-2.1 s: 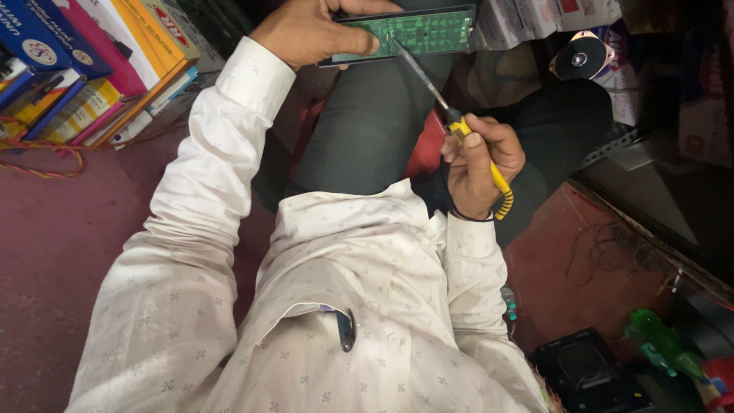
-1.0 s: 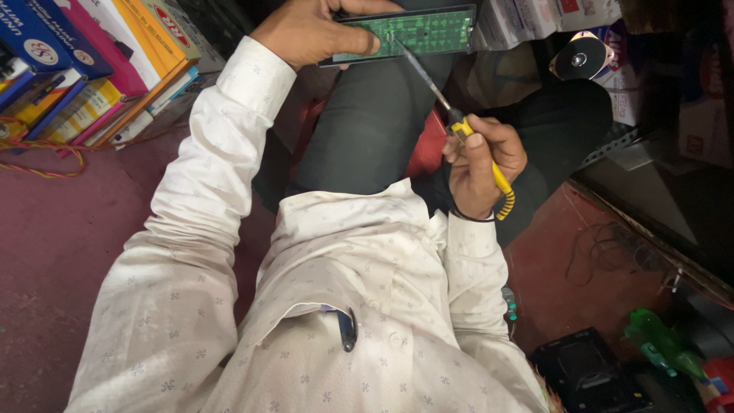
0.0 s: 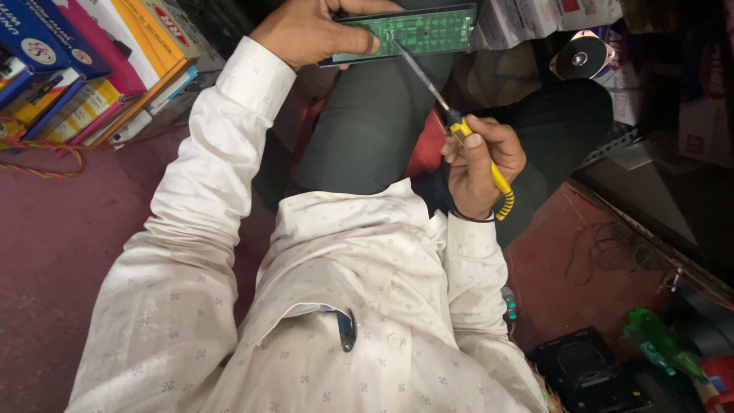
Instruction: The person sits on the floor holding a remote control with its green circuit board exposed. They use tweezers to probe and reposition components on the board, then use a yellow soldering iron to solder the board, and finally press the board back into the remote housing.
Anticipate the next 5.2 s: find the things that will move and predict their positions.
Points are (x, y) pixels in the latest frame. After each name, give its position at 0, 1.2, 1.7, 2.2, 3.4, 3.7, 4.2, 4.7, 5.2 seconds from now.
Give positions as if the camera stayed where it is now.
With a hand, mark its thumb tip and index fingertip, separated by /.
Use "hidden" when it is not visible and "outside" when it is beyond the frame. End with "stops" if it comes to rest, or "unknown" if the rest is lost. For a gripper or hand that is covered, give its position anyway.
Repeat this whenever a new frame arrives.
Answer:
remote body with exposed green circuit board: (399, 34) (334, 46) (381, 17) (386, 26) (377, 38) (344, 46) (350, 60) (333, 57) (344, 59)
metal tweezers: hidden hidden hidden hidden (507, 78) (493, 81) (405, 70) (479, 83) (385, 82)
small yellow battery: hidden hidden hidden hidden hidden (361, 62) (387, 64) (409, 106) (354, 96)
left hand: (372, 48)/(393, 14) (337, 61)/(349, 34) (382, 48)/(386, 13) (394, 51)/(394, 14) (358, 23)/(382, 26) outside/(357, 27) (343, 2)/(364, 52) (344, 30)/(343, 51) (343, 22)/(359, 52)

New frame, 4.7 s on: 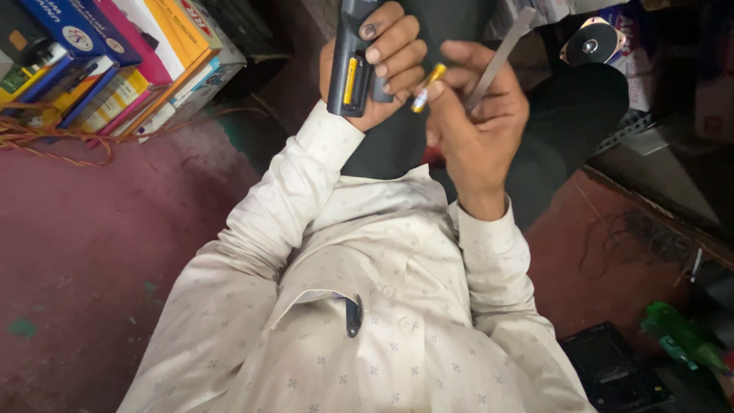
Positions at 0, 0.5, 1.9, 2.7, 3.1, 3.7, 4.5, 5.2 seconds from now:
remote body with exposed green circuit board: (354, 40) (365, 42) (394, 19) (383, 13) stops
metal tweezers: (499, 61) (404, 64) (502, 45) (445, 26) (447, 17) (451, 21) stops
small yellow battery: (429, 87) (374, 79) hidden hidden hidden hidden hidden hidden
left hand: (366, 13)/(364, 33) (365, 4)/(379, 35) (419, 28)/outside (401, 34)/outside (359, 4)/outside (358, 5)/(393, 4) (357, 8)/outside (354, 7)/outside
right hand: (439, 87)/(450, 59) (372, 89)/(389, 86) (523, 32)/(491, 28) (409, 6)/outside (410, 2)/outside (413, 5)/outside stops

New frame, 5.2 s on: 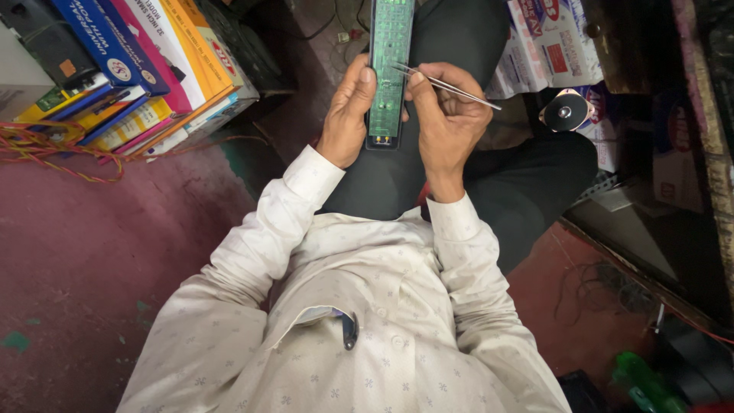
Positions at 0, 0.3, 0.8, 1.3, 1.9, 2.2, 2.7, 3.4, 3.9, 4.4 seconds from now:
metal tweezers: (448, 87) (447, 89) (447, 90) (446, 92) (448, 90) (443, 72) (437, 68) (441, 67) (444, 39) (443, 39)
left hand: (367, 65)/(399, 58) (366, 67)/(397, 60) (365, 70)/(396, 62) (366, 69)/(397, 64) (367, 70)/(397, 66) (369, 71)/(399, 67) (370, 74)/(400, 72) (370, 75)/(399, 67) (400, 90)/(407, 67) (401, 91)/(408, 66)
right hand: (416, 71)/(424, 59) (417, 73)/(425, 60) (418, 76)/(427, 64) (417, 78)/(425, 66) (419, 79)/(427, 67) (418, 59)/(424, 47) (411, 58)/(419, 47) (414, 52)/(422, 41) (418, 21)/(426, 5) (413, 17)/(421, 4)

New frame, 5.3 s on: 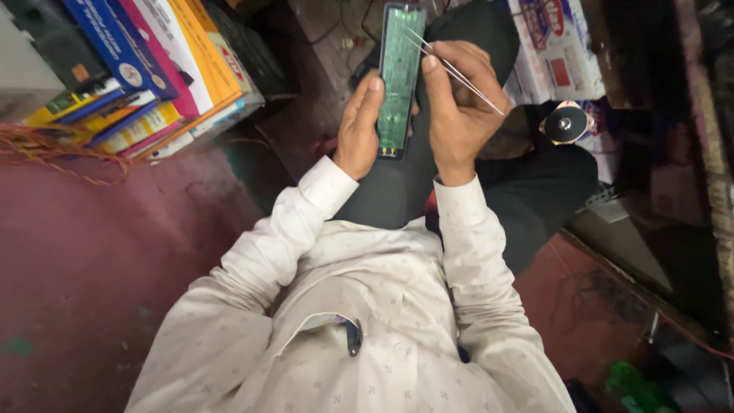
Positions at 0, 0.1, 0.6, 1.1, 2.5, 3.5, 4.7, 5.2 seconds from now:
remote body with exposed green circuit board: (398, 81) (397, 82) (397, 86) (397, 86) (399, 88) (399, 87) (401, 87) (393, 107)
metal tweezers: (454, 72) (449, 62) (441, 58) (443, 60) (443, 62) (462, 40) (486, 35) (528, 99)
left hand: (373, 79)/(407, 82) (375, 77)/(406, 79) (374, 80)/(406, 78) (373, 86)/(404, 82) (376, 87)/(402, 82) (376, 80)/(409, 85) (383, 87)/(411, 82) (398, 110)/(416, 91)
right hand: (431, 61)/(440, 47) (422, 47)/(432, 31) (416, 39)/(425, 25) (420, 45)/(429, 33) (420, 49)/(429, 38) (429, 31)/(435, 17) (447, 25)/(457, 12) (496, 71)/(492, 79)

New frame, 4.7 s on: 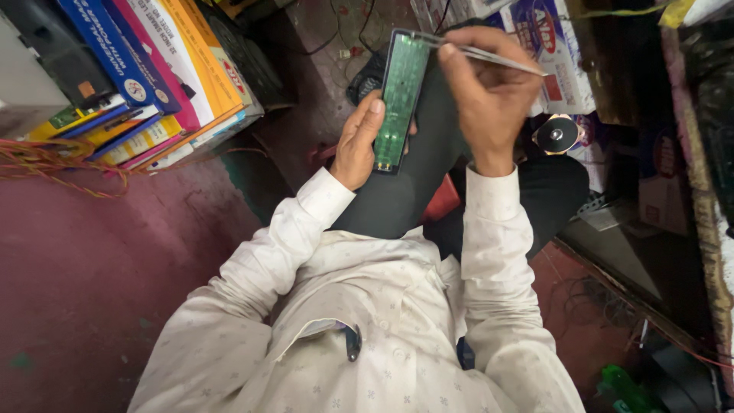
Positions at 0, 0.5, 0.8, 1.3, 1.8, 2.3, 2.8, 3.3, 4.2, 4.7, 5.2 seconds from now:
remote body with exposed green circuit board: (399, 101) (391, 120) (389, 119) (389, 111) (388, 109) (388, 109) (388, 95) stops
metal tweezers: (482, 54) (520, 116) (487, 129) (454, 156) (449, 150) (448, 149) (448, 151) (465, 91) (459, 85) (458, 86) (441, 82)
left hand: (382, 101)/(409, 96) (396, 123)/(414, 105) (398, 124)/(412, 104) (392, 132)/(396, 87) (395, 141)/(400, 80) (393, 140)/(401, 84) (371, 105)/(399, 88) (374, 101)/(404, 87) (374, 104)/(404, 84) stops
right hand: (445, 43)/(454, 31) (491, 88)/(487, 95) (474, 112)/(477, 105) (433, 148)/(440, 141) (425, 141)/(433, 134) (425, 139)/(432, 132) (424, 141)/(430, 132) (441, 81)/(451, 66) (431, 73)/(438, 63) (431, 75)/(437, 63) (415, 74)/(422, 61)

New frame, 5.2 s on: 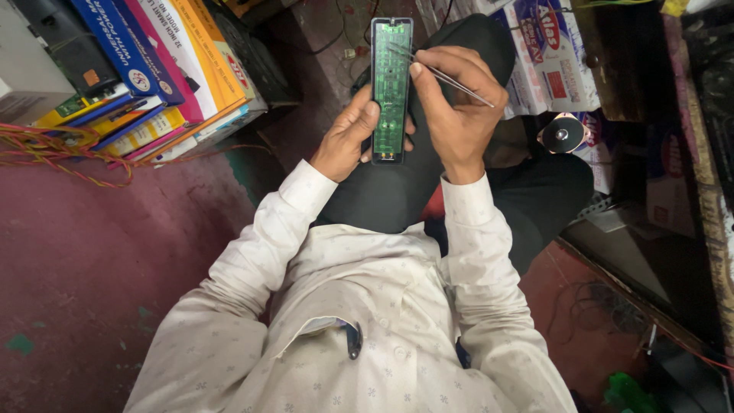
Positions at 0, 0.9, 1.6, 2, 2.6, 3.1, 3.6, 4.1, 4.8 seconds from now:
remote body with exposed green circuit board: (391, 91) (392, 91) (391, 91) (391, 91) (339, 63) (381, 83) (360, 79) (460, 35) (430, 88)
metal tweezers: (442, 76) (443, 74) (436, 74) (439, 74) outside outside outside outside hidden
black remote front cover with buttons: hidden hidden hidden hidden hidden outside outside (489, 70) (463, 100)
left hand: (376, 97)/(404, 73) (376, 96)/(407, 76) (378, 96)/(406, 72) (375, 99)/(403, 73) (348, 89)/(348, 77) (392, 98)/(404, 83) (370, 97)/(382, 79) (446, 41)/(495, 39) (428, 77)/(453, 89)
right hand: (417, 68)/(423, 55) (417, 66)/(423, 53) (409, 68)/(416, 55) (413, 67)/(419, 54) outside outside outside (462, 155)/(478, 148) (475, 133)/(481, 113)

